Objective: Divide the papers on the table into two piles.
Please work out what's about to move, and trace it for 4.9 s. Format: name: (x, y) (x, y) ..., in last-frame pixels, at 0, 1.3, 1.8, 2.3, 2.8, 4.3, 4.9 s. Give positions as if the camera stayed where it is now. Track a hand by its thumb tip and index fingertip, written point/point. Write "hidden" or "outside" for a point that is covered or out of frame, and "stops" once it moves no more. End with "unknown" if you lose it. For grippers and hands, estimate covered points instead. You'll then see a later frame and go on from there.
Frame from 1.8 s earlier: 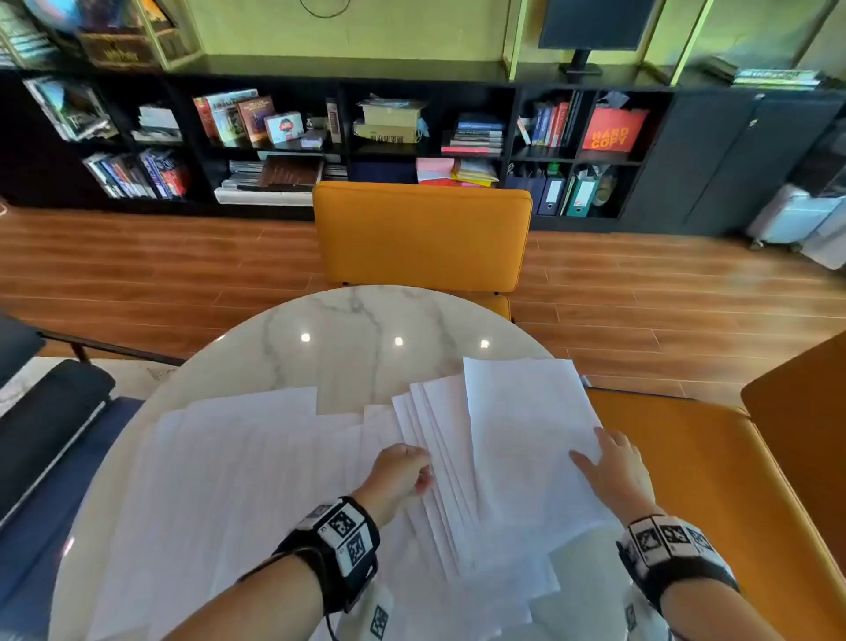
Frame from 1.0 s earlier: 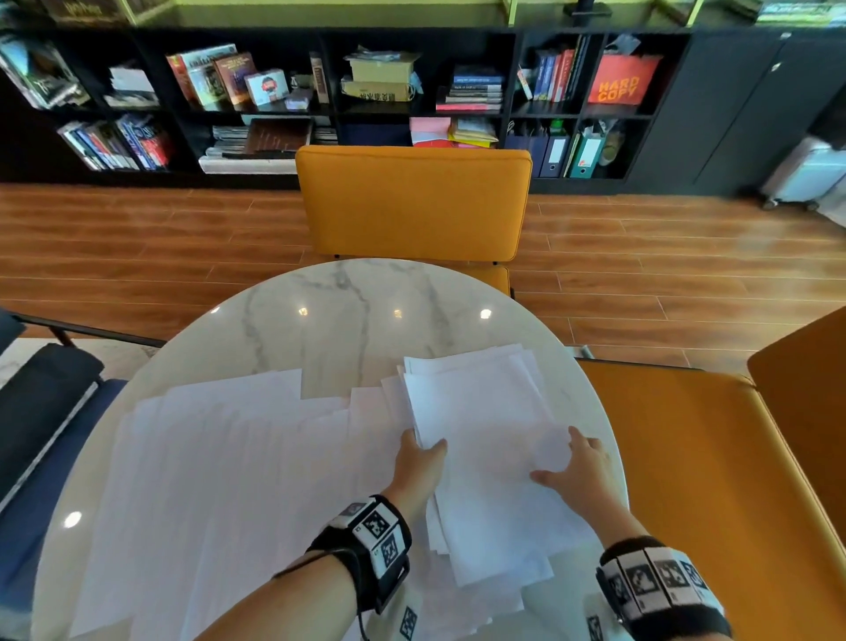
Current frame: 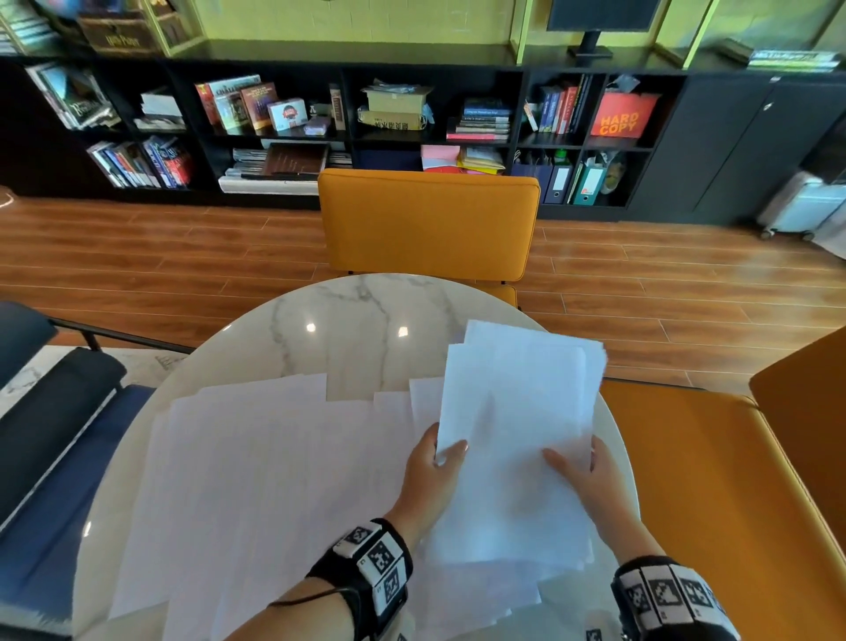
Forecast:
stack of white papers: (516, 443) (313, 514) (311, 521) (313, 526) (317, 531) (258, 540) (237, 548)
left hand: (464, 443)/(465, 424) (257, 509)/(257, 503) (258, 513)/(256, 507) (258, 517)/(258, 504) (234, 479)/(242, 496) (187, 537)/(181, 524) (162, 540)/(162, 524)
right hand: (547, 449)/(567, 434) (507, 506)/(556, 471) (513, 504)/(531, 492) (530, 467)/(542, 451) (392, 520)/(404, 483) (450, 543)/(473, 527) (460, 542)/(468, 529)

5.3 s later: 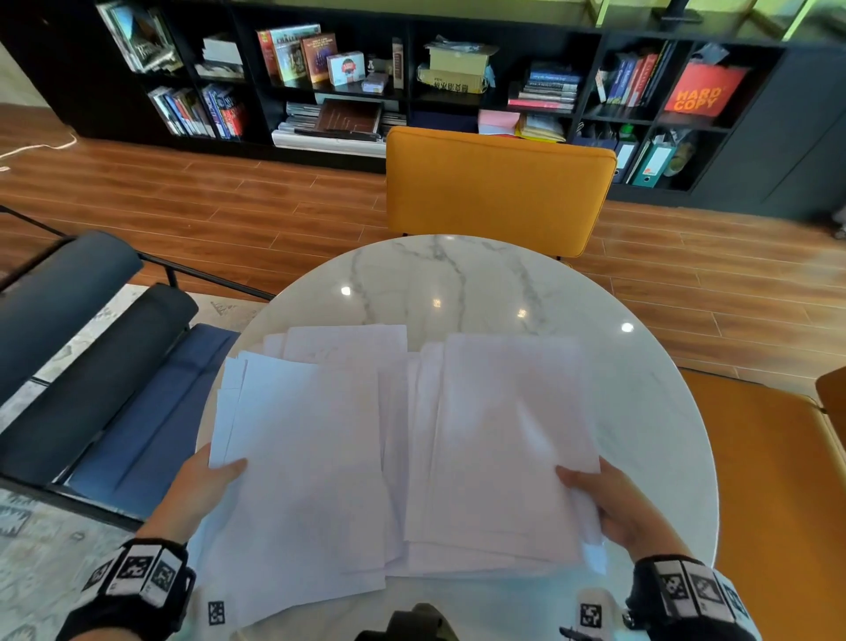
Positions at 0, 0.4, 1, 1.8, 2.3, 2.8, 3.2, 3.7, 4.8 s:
stack of white papers: (301, 476) (293, 490) (334, 473) (282, 465) (268, 476) (278, 486) (273, 476) (282, 474) (247, 450)
left hand: (243, 462)/(243, 447) (268, 463)/(269, 450) (260, 439)/(252, 446) (218, 462)/(217, 434) (205, 474)/(209, 442) (217, 478)/(214, 455) (217, 469)/(216, 442) (216, 415)/(234, 427) (185, 438)/(189, 415)
right hand: (555, 475)/(555, 456) (443, 460)/(447, 440) (401, 458)/(410, 405) (474, 483)/(539, 470) (467, 484)/(518, 466) (493, 471)/(501, 460) (534, 447)/(540, 441) (380, 457)/(395, 440) (430, 475)/(469, 462)

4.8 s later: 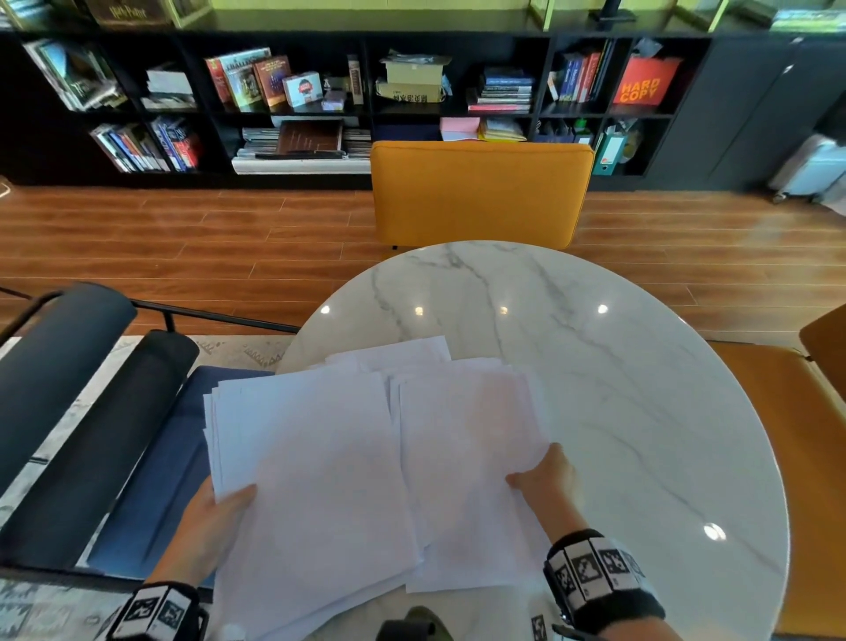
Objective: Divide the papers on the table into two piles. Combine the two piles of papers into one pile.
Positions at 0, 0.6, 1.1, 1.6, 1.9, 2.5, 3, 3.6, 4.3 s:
stack of white papers: (317, 489) (320, 492) (319, 490) (324, 486) (319, 493) (332, 496) (352, 488) (365, 464) (524, 445)
left hand: (253, 488)/(250, 464) (257, 486)/(252, 460) (260, 484)/(260, 458) (272, 480)/(272, 459) (269, 482)/(265, 457) (274, 481)/(272, 461) (256, 464)/(275, 462) (305, 458)/(301, 437) (409, 436)/(410, 424)
right hand: (508, 480)/(541, 461) (535, 469)/(541, 466) (577, 467)/(576, 457) (516, 450)/(511, 446) (530, 450)/(532, 437) (509, 387)/(499, 367) (422, 473)/(434, 449) (423, 443)/(454, 411) (563, 464)/(564, 450)

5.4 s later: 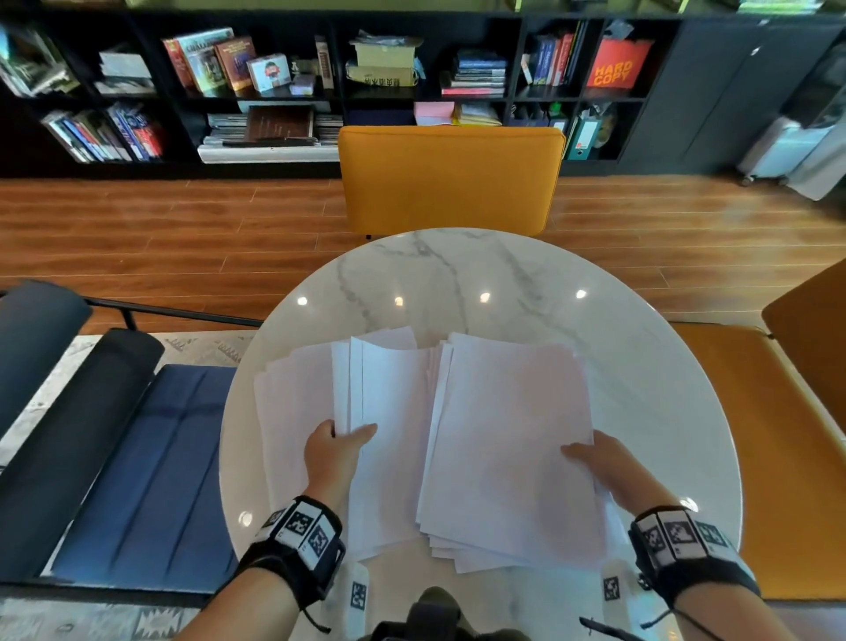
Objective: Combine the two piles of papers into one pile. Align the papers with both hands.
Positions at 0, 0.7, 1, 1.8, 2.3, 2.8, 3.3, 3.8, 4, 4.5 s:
stack of white papers: (509, 449) (510, 451) (521, 482) (504, 448) (503, 449) (503, 449) (497, 446) (496, 442) (495, 424) (511, 295)
sheaf of white papers: (297, 410) (297, 410) (297, 410) (344, 426) (355, 422) (277, 350) hidden hidden hidden hidden
left hand: (376, 427)/(360, 433) (286, 355)/(272, 349) (395, 400)/(388, 390) (318, 437)/(265, 438) (322, 436)/(316, 428) (247, 378)/(236, 368) (447, 439)/(429, 423) (444, 421)/(394, 393) (429, 394)/(379, 381) (432, 332)/(420, 328)
right hand: (564, 449)/(562, 442) (563, 457)/(556, 440) (564, 458)/(551, 441) (543, 447)/(549, 436) (545, 448)/(549, 436) (547, 449)/(549, 436) (559, 403)/(555, 421) (544, 438)/(547, 419) (547, 423)/(547, 405) (559, 349)/(566, 324)

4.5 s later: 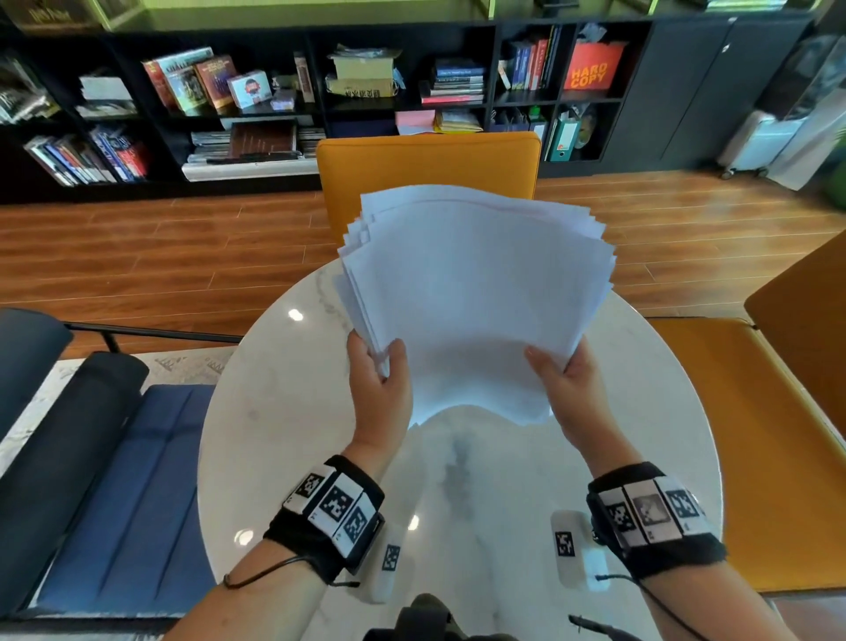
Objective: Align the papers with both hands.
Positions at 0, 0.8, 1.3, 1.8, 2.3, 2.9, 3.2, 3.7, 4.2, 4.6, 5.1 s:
stack of white papers: (476, 301) (473, 370) (483, 358) (472, 385) (477, 364) (480, 379) (480, 395) (453, 368) (458, 392) stops
left hand: (399, 342)/(387, 338) (398, 355)/(387, 334) (391, 340)/(375, 323) (405, 358)/(378, 341) (413, 354)/(404, 330) (411, 386)/(412, 375) (406, 388)/(398, 372) (391, 334)/(396, 315) (347, 343)/(296, 303) (380, 383)/(362, 360) (361, 357)/(346, 346)
right hand: (527, 353)/(534, 327) (521, 378)/(523, 368) (551, 353)/(558, 333) (531, 377)/(551, 339) (516, 365)/(527, 344) (508, 408)/(515, 395) (514, 404)/(526, 387) (547, 357)/(626, 301) (551, 362)/(547, 363) (541, 396)/(537, 363) (545, 375)/(541, 357)

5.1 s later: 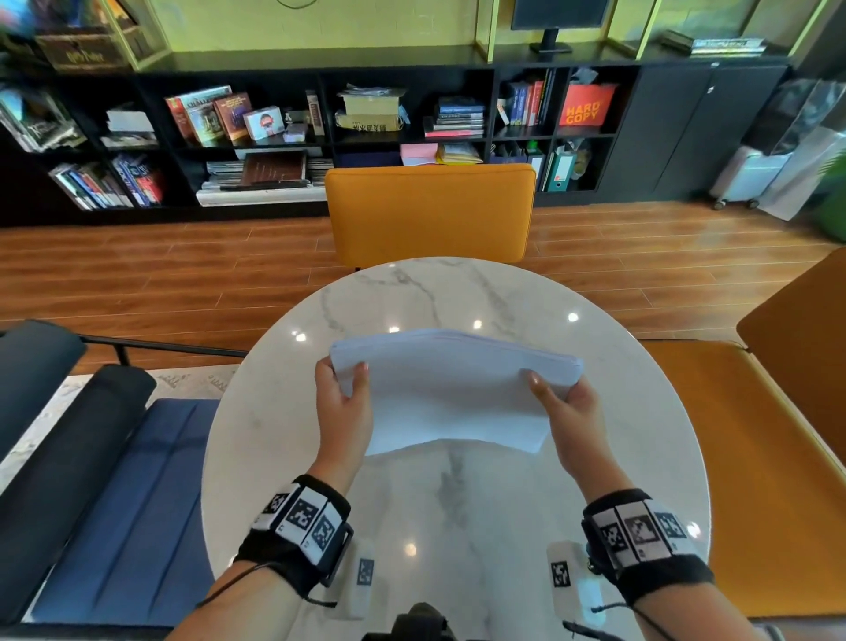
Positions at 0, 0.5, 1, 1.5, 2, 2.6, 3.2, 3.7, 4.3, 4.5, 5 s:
stack of white papers: (455, 391) (458, 392) (442, 389) (463, 380) (468, 382) (471, 387) (472, 385) (458, 381) (466, 392) (470, 369) (476, 395)
left hand: (362, 362)/(349, 352) (367, 380)/(358, 366) (369, 353)/(373, 338) (391, 323)/(333, 286) (394, 361)/(401, 358) (400, 363)/(396, 362) (396, 390)/(404, 386) (421, 348)/(435, 338) (374, 354)/(373, 344) (381, 354)/(370, 344) (389, 389)/(391, 370)
right hand: (531, 378)/(530, 365) (528, 387)/(533, 372) (522, 398)/(583, 359) (514, 347)/(513, 348) (503, 385)/(513, 367) (523, 382)/(537, 365) (524, 400)/(524, 383) (513, 363)/(527, 312) (527, 372)/(528, 373) (532, 365)/(532, 366) (528, 409)/(537, 400)

